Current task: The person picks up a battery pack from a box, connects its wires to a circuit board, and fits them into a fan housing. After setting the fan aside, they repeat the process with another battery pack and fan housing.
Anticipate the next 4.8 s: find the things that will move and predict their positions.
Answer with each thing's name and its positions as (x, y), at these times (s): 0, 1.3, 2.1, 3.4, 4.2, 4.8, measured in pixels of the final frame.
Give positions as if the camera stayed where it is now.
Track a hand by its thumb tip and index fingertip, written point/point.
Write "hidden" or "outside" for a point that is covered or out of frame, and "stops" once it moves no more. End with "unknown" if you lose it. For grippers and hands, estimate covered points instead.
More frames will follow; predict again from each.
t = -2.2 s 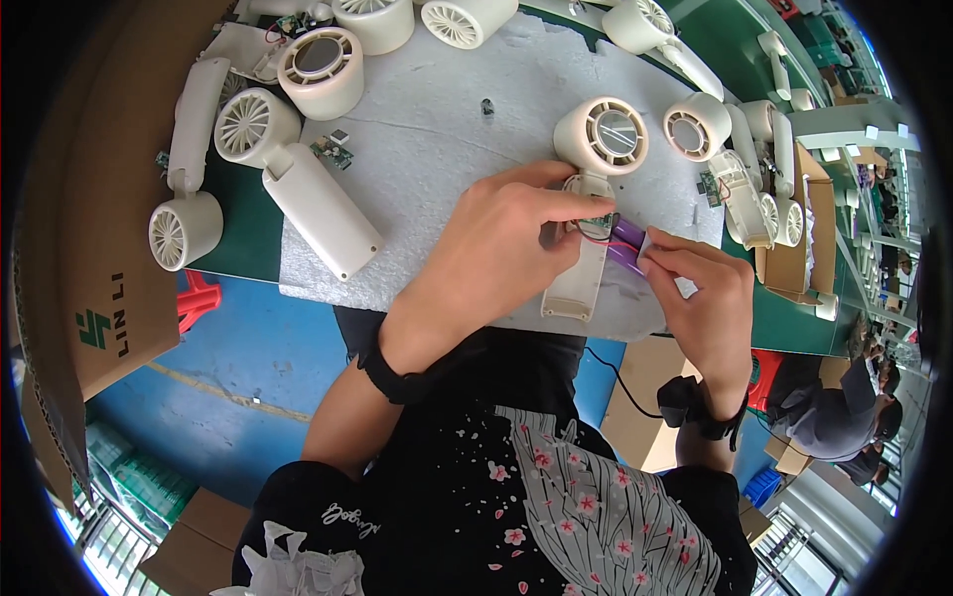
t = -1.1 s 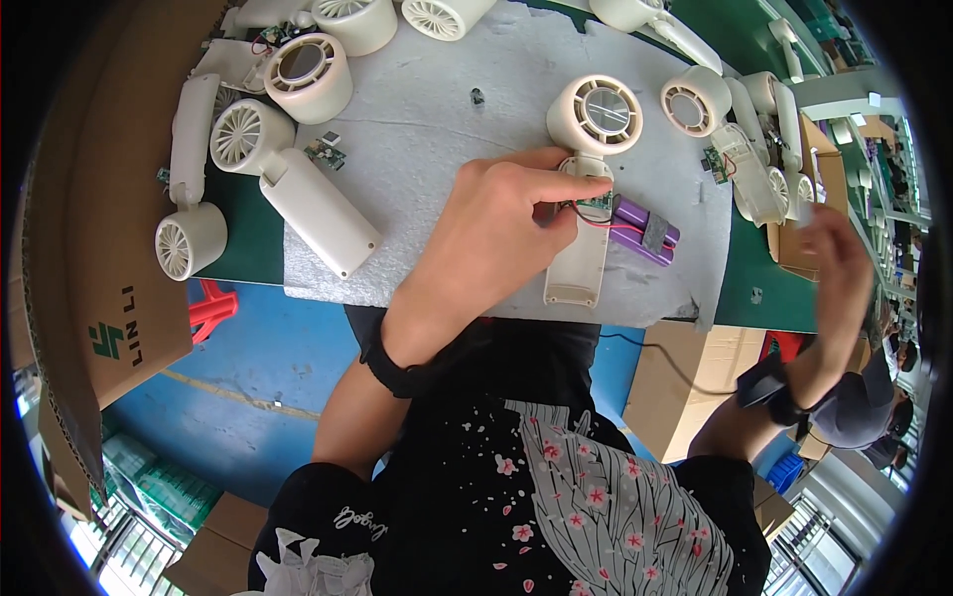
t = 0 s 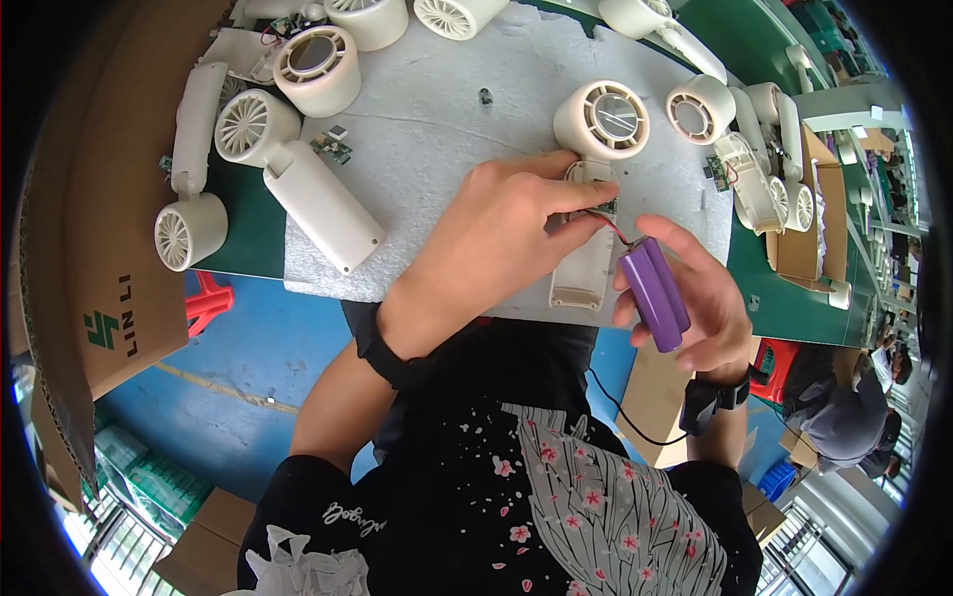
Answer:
purple battery pack: (654, 294) (590, 276) (585, 273) (589, 276) (578, 264) (602, 265)
left hand: (586, 226)/(609, 189) (577, 216)/(605, 186) (574, 216)/(607, 190) (582, 277)/(611, 196) (579, 269)/(606, 193) (609, 268)/(625, 196)
right hand: (676, 364)/(631, 218) (591, 320)/(606, 240) (584, 323)/(594, 234) (599, 307)/(603, 210) (578, 309)/(593, 225) (573, 302)/(616, 206)

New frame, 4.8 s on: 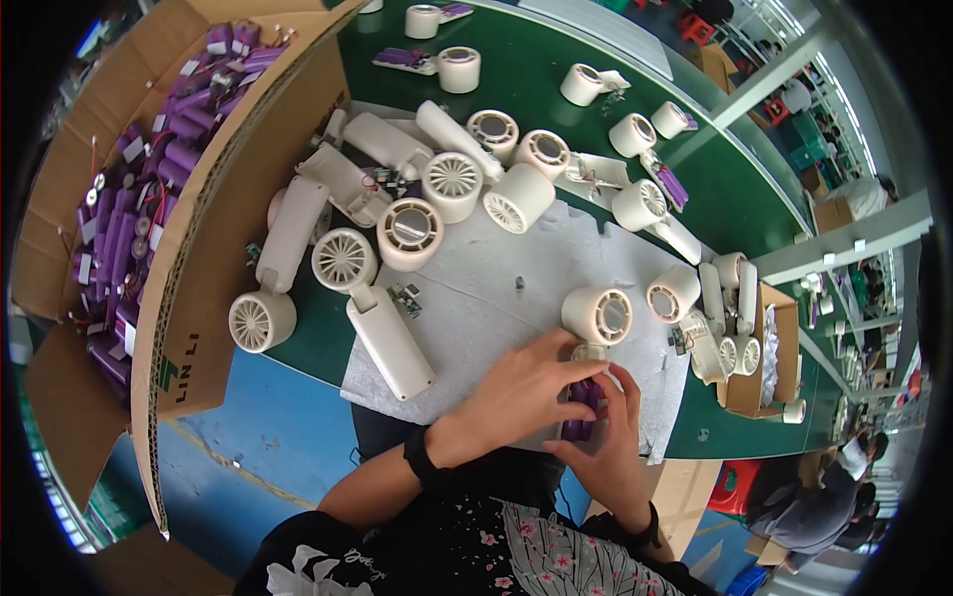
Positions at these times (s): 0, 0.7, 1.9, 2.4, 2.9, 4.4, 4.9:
white handheld fan housing: (593, 343) (729, 159) hidden (767, 215) stops
purple battery pack: (581, 408) hidden hidden (756, 235) (756, 235) (756, 235) hidden
white handheld fan housing: (590, 83) (590, 83) (643, 219) (595, 324) (573, 312) (569, 319) (566, 320)
left hand: (586, 413)/(604, 362) (608, 421)/(622, 391) (599, 403)/(600, 388) (125, 550)/(91, 528) (152, 234)/(156, 132) (194, 197)/(196, 141) (189, 185)/(175, 143)
right hand: (557, 436)/(597, 370) (740, 186)/(741, 178) (655, 203)/(655, 163) (600, 282)/(605, 275) (590, 283)/(585, 270) (588, 292)/(582, 276) (588, 296)/(582, 277)

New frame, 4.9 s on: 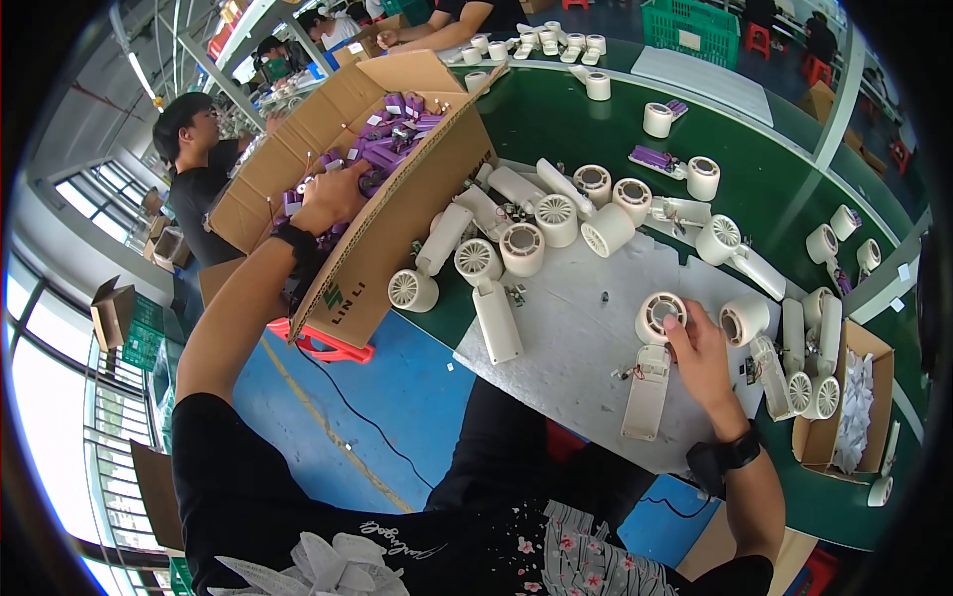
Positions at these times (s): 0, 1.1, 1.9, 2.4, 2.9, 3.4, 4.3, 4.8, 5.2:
white handheld fan housing: (655, 347) (656, 348) (657, 346) (656, 344) (652, 345) (654, 346) (667, 329) (639, 336) (645, 328)
bunch of purple battery packs: hidden (311, 155) (276, 123) (231, 143) (581, 267) (603, 284) (580, 294) stops
left hand: (375, 198)/(365, 169) (319, 173)/(310, 154) (281, 100)/(289, 105) (237, 106)/(271, 101) (575, 277)/(571, 241) (594, 307)/(616, 255) (305, 168)/(317, 124) (375, 229)/(395, 165) (386, 216)/(397, 153)
right hand: (666, 318)/(668, 306) (669, 320)/(669, 307) (670, 316)/(669, 306) (669, 317)/(669, 306) (665, 319)/(666, 306) (663, 326)/(667, 309) (670, 319)/(688, 281) (644, 351)/(667, 286) (639, 349)/(677, 283)

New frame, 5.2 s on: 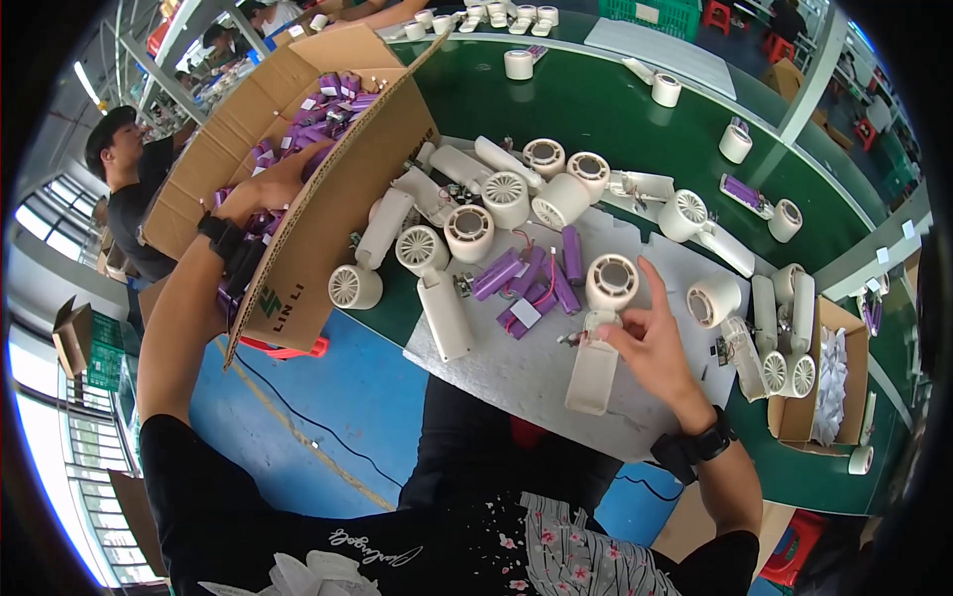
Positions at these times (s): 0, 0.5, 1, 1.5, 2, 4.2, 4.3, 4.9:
white handheld fan housing: (605, 310) (635, 290) (633, 291) (635, 283) (620, 268) stops
bunch of purple battery packs: hidden hidden hidden hidden (270, 148) (546, 252) (535, 255) (535, 255)
purple battery pack: hidden hidden hidden hidden hidden hidden (539, 261) (572, 362)
left hand: (321, 208)/(330, 139) (325, 210)/(331, 146) (300, 179)/(310, 156) (300, 176)/(303, 153) (268, 168)/(277, 132) (565, 315)/(567, 250) (567, 305)/(558, 235) (595, 419)/(589, 356)
right hand: (600, 333)/(637, 260) (636, 314)/(669, 256) (633, 315)/(665, 254) (595, 348)/(611, 299) (592, 348)/(613, 284) (597, 346)/(613, 290) stops

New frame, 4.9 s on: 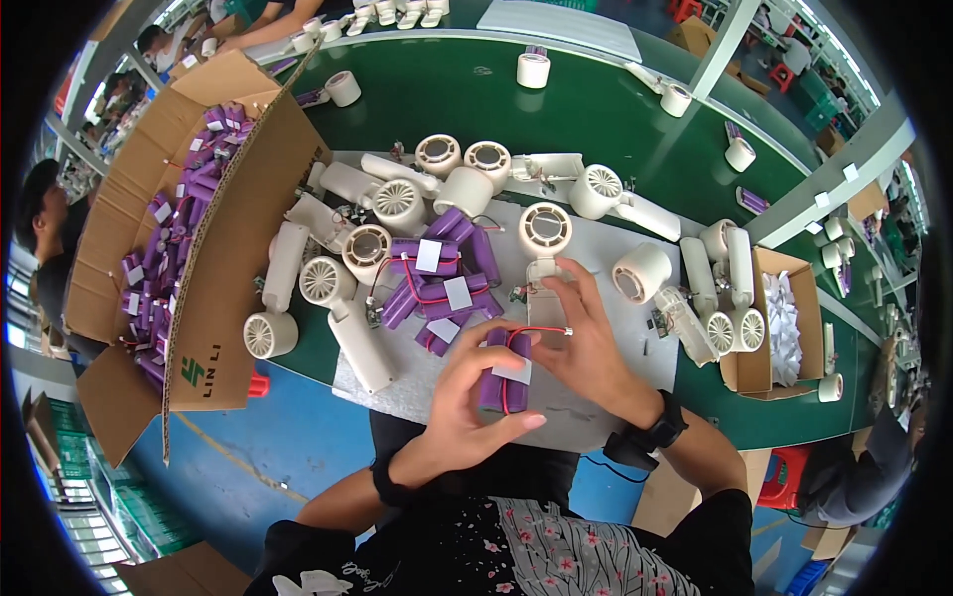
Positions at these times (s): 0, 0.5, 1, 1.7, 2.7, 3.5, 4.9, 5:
purple battery pack: (505, 371) (498, 383) (529, 425) (520, 392) (642, 393) (628, 422) (630, 431) (624, 431)
white handheld fan housing: (669, 95) (669, 95) (669, 95) (689, 50) (591, 364) stops
small green circuit board: hidden hidden hidden hidden hidden (580, 403) (555, 402) (556, 402)
left hand: (541, 423)/(520, 363) (521, 443)/(515, 374) (530, 476)/(529, 425) (539, 445)/(536, 406) (627, 442)/(634, 399) (570, 414)/(579, 395) (570, 414)/(567, 399) (572, 414)/(567, 399)
right hand: (534, 338)/(543, 281) (544, 348)/(543, 289) (710, 98)/(723, 76) (696, 59)/(704, 36) (621, 422)/(632, 369) (596, 414)/(613, 413) (597, 410)/(597, 393) (594, 410)/(592, 395)

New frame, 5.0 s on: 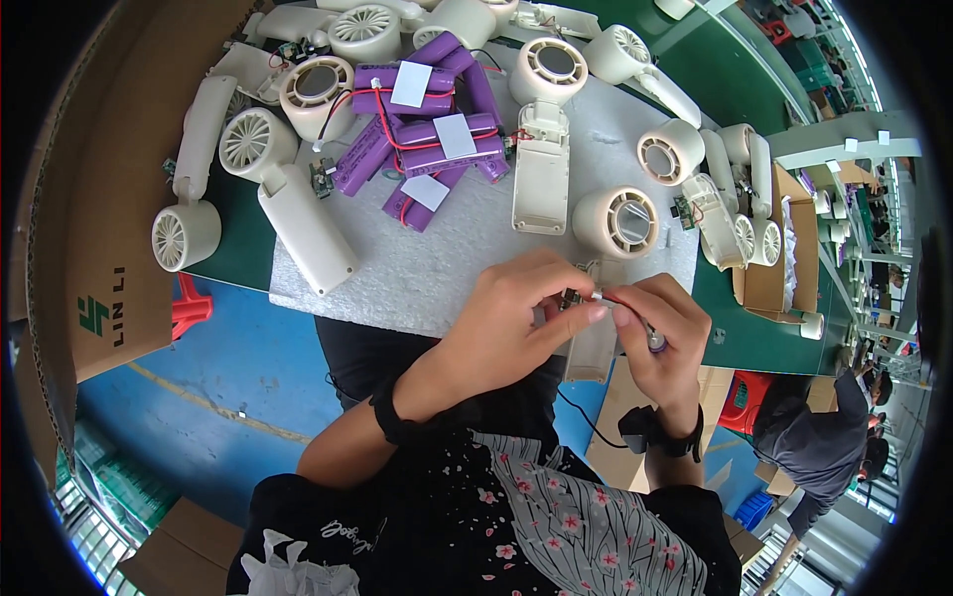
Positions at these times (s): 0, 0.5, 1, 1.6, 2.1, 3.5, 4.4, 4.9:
purple battery pack: (654, 340) (648, 333) (648, 330) (645, 335) (645, 334) (634, 319) stops
small green circuit board: (570, 299) (570, 296) (574, 284) (574, 284) (576, 287) (601, 281) stops
left hand: (592, 315)/(586, 296) (588, 306)/(586, 292) (576, 313)/(592, 266) (575, 313)/(592, 269) (579, 315)/(598, 274) (572, 294)/(600, 265) (572, 306)/(594, 276) (572, 305)/(594, 279)
right hand: (616, 311)/(614, 292) (604, 313)/(603, 292) (602, 314)/(596, 296) (602, 313)/(597, 291) (604, 314)/(599, 292) (592, 301)/(610, 263) stops

